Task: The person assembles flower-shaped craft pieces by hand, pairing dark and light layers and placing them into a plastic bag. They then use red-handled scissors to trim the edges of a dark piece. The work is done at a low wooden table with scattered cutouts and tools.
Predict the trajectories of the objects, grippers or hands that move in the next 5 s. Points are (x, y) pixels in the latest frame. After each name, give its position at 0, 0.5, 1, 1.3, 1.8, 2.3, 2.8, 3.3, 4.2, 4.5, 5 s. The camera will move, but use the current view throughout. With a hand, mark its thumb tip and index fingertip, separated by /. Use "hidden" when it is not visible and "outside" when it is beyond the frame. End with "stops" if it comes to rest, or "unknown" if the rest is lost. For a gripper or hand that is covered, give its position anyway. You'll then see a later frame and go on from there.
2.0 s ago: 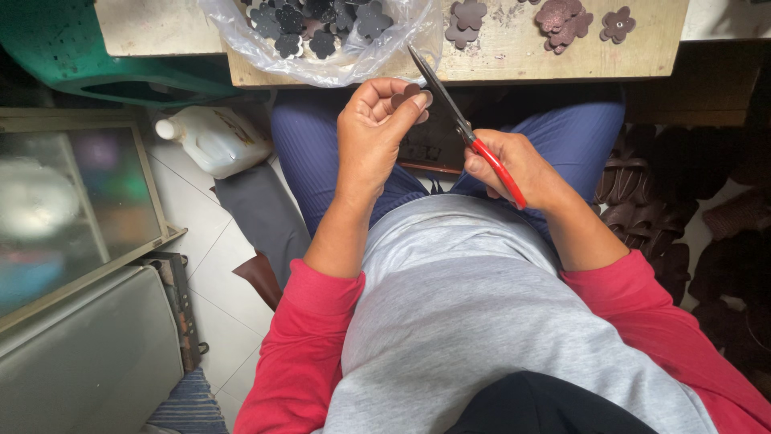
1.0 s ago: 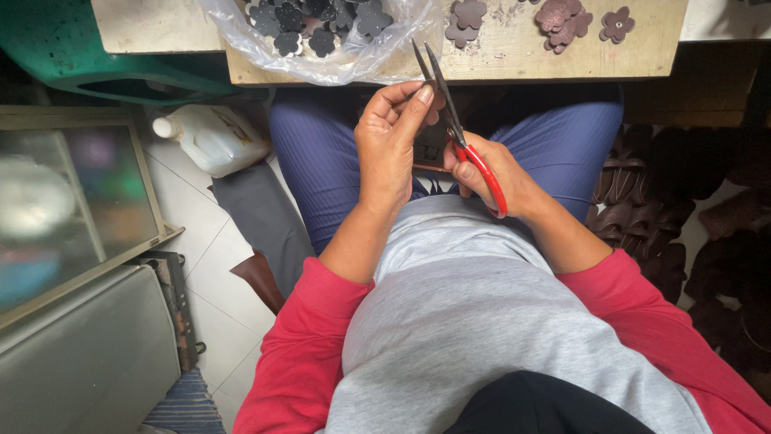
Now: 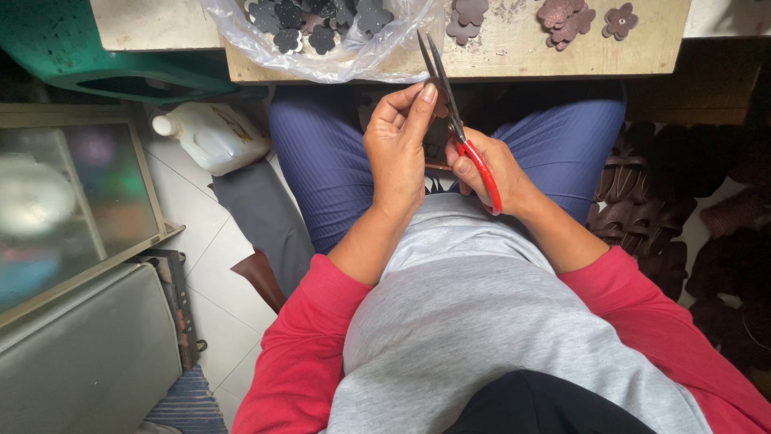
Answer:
red-handled scissors: (458, 129) (461, 128) (463, 135) (461, 135) (461, 134) (492, 89) (520, 67) (512, 70) (529, 62) (518, 65) (475, 103)
brown flower cutout: (434, 99) (432, 101) (418, 107) (418, 109) (416, 109) (427, 104) (448, 106) (444, 111) (439, 95) (444, 99) (413, 93)
left hand: (429, 94)/(426, 89) (428, 94)/(425, 87) (421, 97)/(404, 73) (422, 98)/(405, 74) (420, 97)/(406, 75) (426, 96)/(420, 78) (372, 77)/(389, 75) (419, 94)/(426, 84) (441, 112)/(434, 92) (445, 116)/(438, 92) (419, 95)/(409, 79)
right hand: (455, 162)/(455, 165) (453, 158)/(461, 164) (458, 166)/(472, 169) (457, 167)/(473, 170) (459, 164)/(466, 170) (460, 128)/(473, 130) (462, 110)/(488, 99) (456, 117)/(482, 100) (475, 103)/(494, 89) (463, 106)/(485, 91) (477, 123)/(450, 131)

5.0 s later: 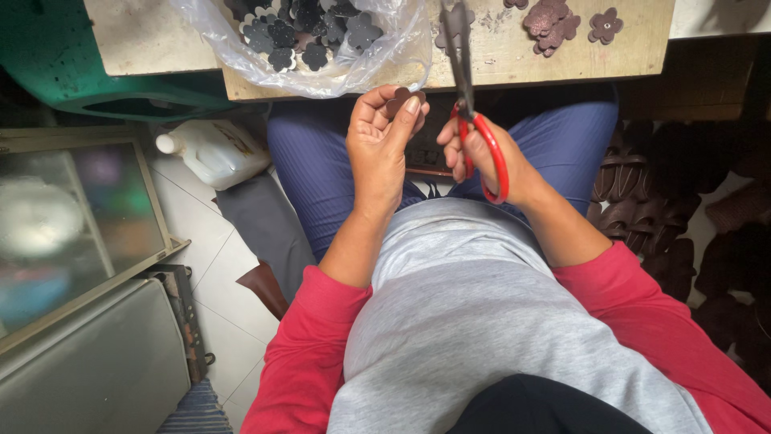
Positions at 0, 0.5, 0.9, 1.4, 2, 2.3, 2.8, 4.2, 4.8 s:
red-handled scissors: (467, 111) (443, 138) (443, 138) (445, 137) (446, 134) (510, 86) (529, 40) (516, 23) (459, 13)
brown flower cutout: (406, 104) (405, 103) (406, 103) (404, 103) (406, 100) (454, 107) (456, 84) (460, 52) hidden
left hand: (412, 105)/(401, 90) (409, 103)/(395, 92) (410, 102)/(397, 93) (408, 101)/(395, 93) (410, 100)/(398, 92) (445, 111)/(441, 102) (427, 83)/(424, 75) (293, 16)/(286, 19) (396, 75)/(404, 75)
right hand: (469, 131)/(444, 138) (443, 173)/(443, 170) (443, 172)/(449, 175) (441, 166)/(449, 175) (442, 155)/(448, 167) (451, 128)/(477, 113) (470, 86)/(498, 69) (474, 65)/(495, 55) (402, 86)/(436, 48)

